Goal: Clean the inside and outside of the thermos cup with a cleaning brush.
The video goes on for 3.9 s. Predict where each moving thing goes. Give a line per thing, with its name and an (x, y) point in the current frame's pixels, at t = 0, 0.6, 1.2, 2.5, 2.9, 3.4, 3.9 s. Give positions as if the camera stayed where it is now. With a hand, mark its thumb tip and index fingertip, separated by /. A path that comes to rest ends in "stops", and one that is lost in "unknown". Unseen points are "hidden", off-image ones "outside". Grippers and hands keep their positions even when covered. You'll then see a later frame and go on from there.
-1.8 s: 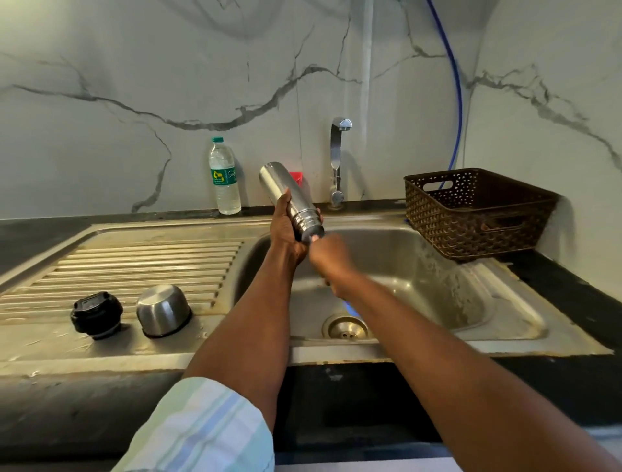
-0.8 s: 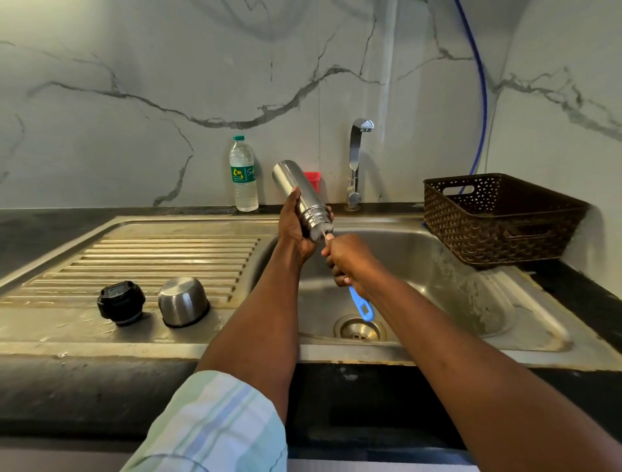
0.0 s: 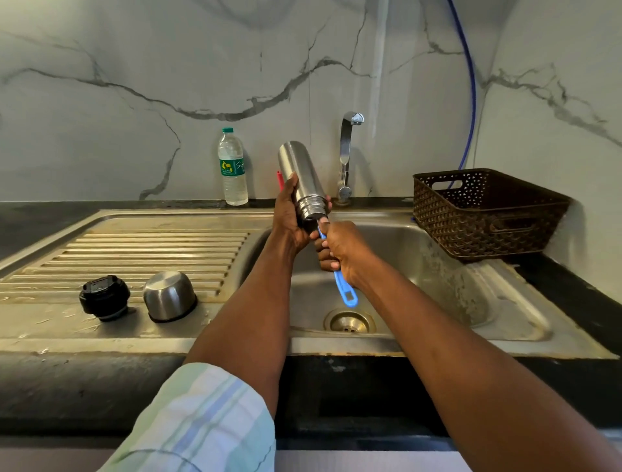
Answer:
stainless steel thermos body: (303, 181) (290, 193) (298, 190) (294, 186) (305, 190) (301, 182) (281, 187)
blue and white bottle brush: (322, 234) (316, 231) (314, 241) (325, 227) (323, 232) (326, 225) (308, 229)
left hand: (303, 176)/(313, 189) (292, 182)/(302, 197) (295, 181)/(311, 194) (298, 179)/(309, 195) (304, 183)/(318, 202) (305, 183)/(313, 193) (293, 183)/(296, 190)
right hand: (321, 220)/(314, 236) (324, 243)/(327, 243) (310, 232)/(301, 244) (325, 232)/(331, 234) (326, 233)/(328, 232) (329, 233)/(324, 246) (314, 235)/(309, 248)

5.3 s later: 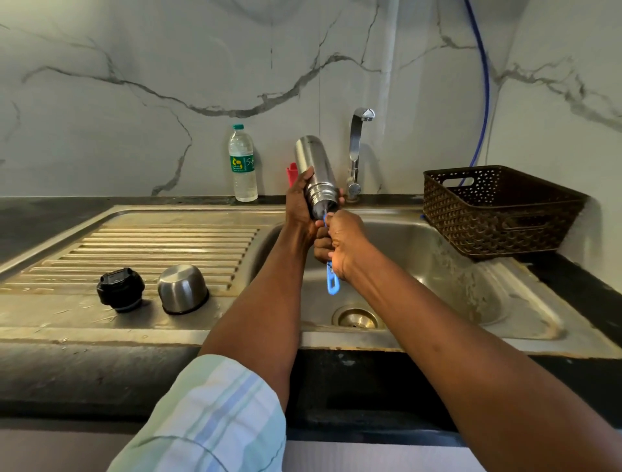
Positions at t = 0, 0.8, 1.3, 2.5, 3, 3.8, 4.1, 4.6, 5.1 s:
stainless steel thermos body: (317, 175) (306, 181) (313, 175) (306, 182) (308, 172) (318, 180) (323, 173) (326, 173) (317, 176)
blue and white bottle brush: (326, 220) (324, 223) (325, 222) (325, 222) (335, 215) (328, 229) (338, 219) (335, 229) (325, 225)
left hand: (319, 170)/(332, 182) (312, 174)/(324, 183) (317, 173)/(321, 182) (318, 177)/(325, 186) (321, 170)/(324, 178) (322, 173)/(333, 191) (335, 172)/(336, 186) (327, 172)/(341, 190) (317, 171)/(332, 189)
right hand: (327, 223)/(323, 222) (331, 234)/(324, 234) (331, 229)/(323, 233) (322, 239)/(323, 251) (340, 225)/(338, 232) (324, 215)/(310, 232) (336, 229)/(329, 244) (328, 220)/(322, 234) (320, 220)/(318, 224)

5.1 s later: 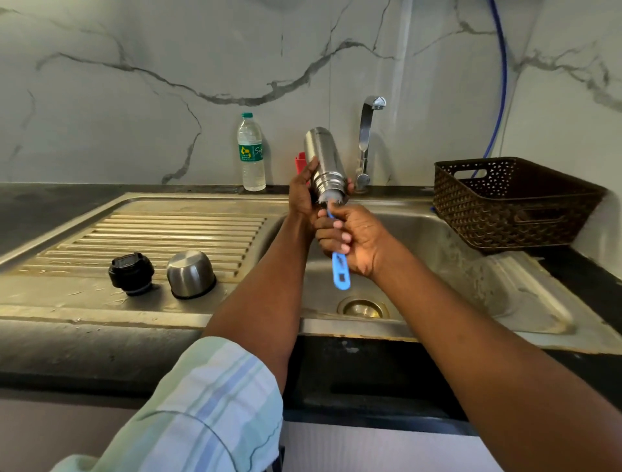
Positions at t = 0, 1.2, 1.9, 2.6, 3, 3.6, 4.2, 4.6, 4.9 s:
stainless steel thermos body: (326, 165) (331, 167) (326, 168) (321, 167) (312, 163) (317, 169) (324, 170) (325, 155) (282, 164)
blue and white bottle brush: (332, 214) (355, 222) (345, 212) (336, 211) (331, 207) (330, 210) (336, 209) (334, 202) (328, 205)
left hand: (325, 160)/(340, 179) (342, 164)/(349, 183) (325, 162)/(341, 175) (327, 161)/(335, 171) (315, 160)/(325, 169) (318, 164)/(332, 172) (327, 163)/(338, 175) (327, 152)/(334, 165) (286, 160)/(293, 167)
right hand: (327, 209)/(324, 213) (354, 211)/(338, 229) (343, 206)/(336, 212) (335, 216)/(329, 227) (337, 218)/(325, 222) (336, 223)/(326, 222) (340, 217)/(330, 219) (339, 212)/(331, 216) (342, 212)/(347, 228)

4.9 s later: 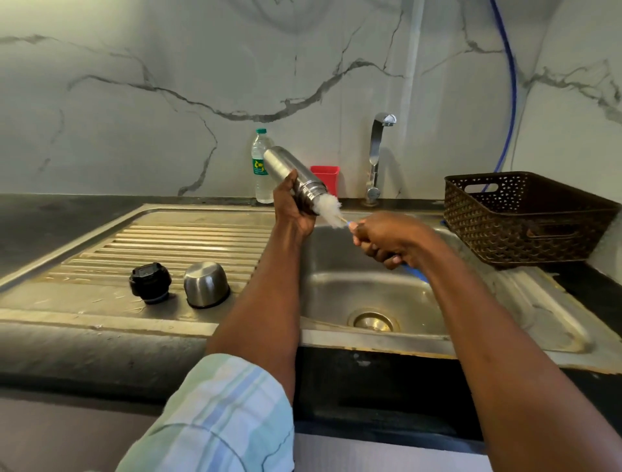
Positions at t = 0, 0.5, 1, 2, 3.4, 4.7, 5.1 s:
stainless steel thermos body: (294, 178) (302, 180) (297, 189) (277, 179) (265, 174) (315, 210) (313, 203)
blue and white bottle brush: (340, 219) (367, 216) (375, 224) (346, 232) (362, 217) (356, 234) (357, 207)
left hand: (299, 175)/(306, 181) (329, 186)/(328, 185) (330, 181)/(320, 188) (308, 179)/(294, 185) (282, 163)/(282, 177) (299, 193)/(320, 214) (305, 190)/(318, 208)
right hand: (353, 226)/(358, 241) (348, 232)/(365, 210) (380, 233)/(382, 219) (340, 243)/(346, 225) (349, 205)/(354, 201) (345, 236)/(356, 201) (360, 173)/(349, 183)

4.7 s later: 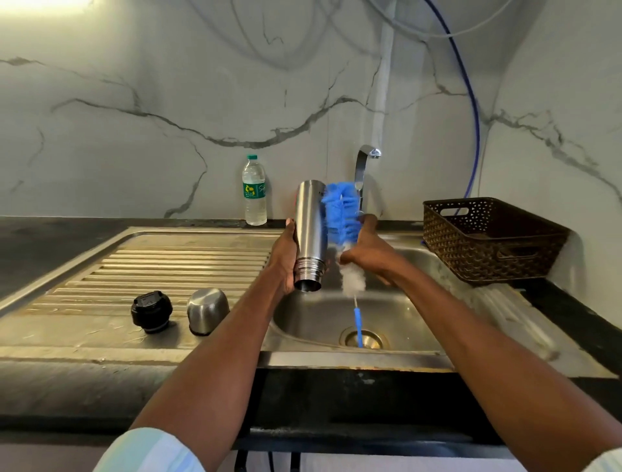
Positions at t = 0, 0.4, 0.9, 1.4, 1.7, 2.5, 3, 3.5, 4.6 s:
stainless steel thermos body: (310, 235) (308, 228) (299, 221) (302, 225) (298, 220) (324, 237) (321, 228) (320, 229) (325, 226)
blue and white bottle brush: (350, 258) (351, 234) (350, 208) (322, 219) (338, 207) (358, 215) (346, 221) (345, 219) (361, 206)
left hand: (295, 220)/(314, 239) (302, 217)/(312, 232) (296, 215)/(309, 225) (296, 215)/(313, 224) (298, 213)/(312, 217) (338, 250)/(333, 248) (335, 247)/(324, 232) (328, 244)/(323, 232) (329, 241)/(318, 236)
right hand: (340, 260)/(349, 228) (354, 203)/(343, 211) (336, 210)/(340, 186) (326, 220)/(328, 205) (339, 210)/(342, 196) (360, 220)/(364, 211) (348, 223)/(350, 212) (347, 222)/(350, 214) (358, 211)/(361, 208)

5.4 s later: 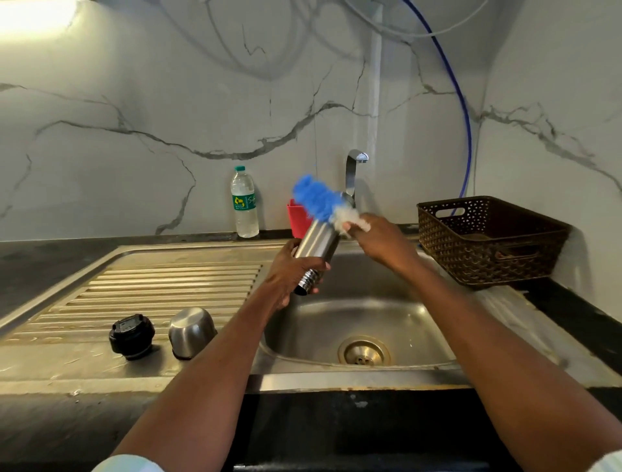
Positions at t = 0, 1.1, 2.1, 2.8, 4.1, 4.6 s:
stainless steel thermos body: (320, 244) (325, 237) (313, 234) (309, 227) (303, 232) (299, 236)
blue and white bottle brush: (348, 218) (342, 239) (349, 228) (355, 217) (351, 211) (344, 213)
left hand: (327, 269)/(311, 248) (332, 269)/(300, 240) (318, 257)/(286, 241) (294, 228)/(315, 241) (306, 239)/(316, 239) (304, 239)/(316, 238)
right hand: (343, 221)/(347, 224) (344, 231)/(347, 243) (351, 222)/(351, 232) (350, 217)/(349, 224) (345, 215)/(343, 221) (342, 217)/(340, 224)

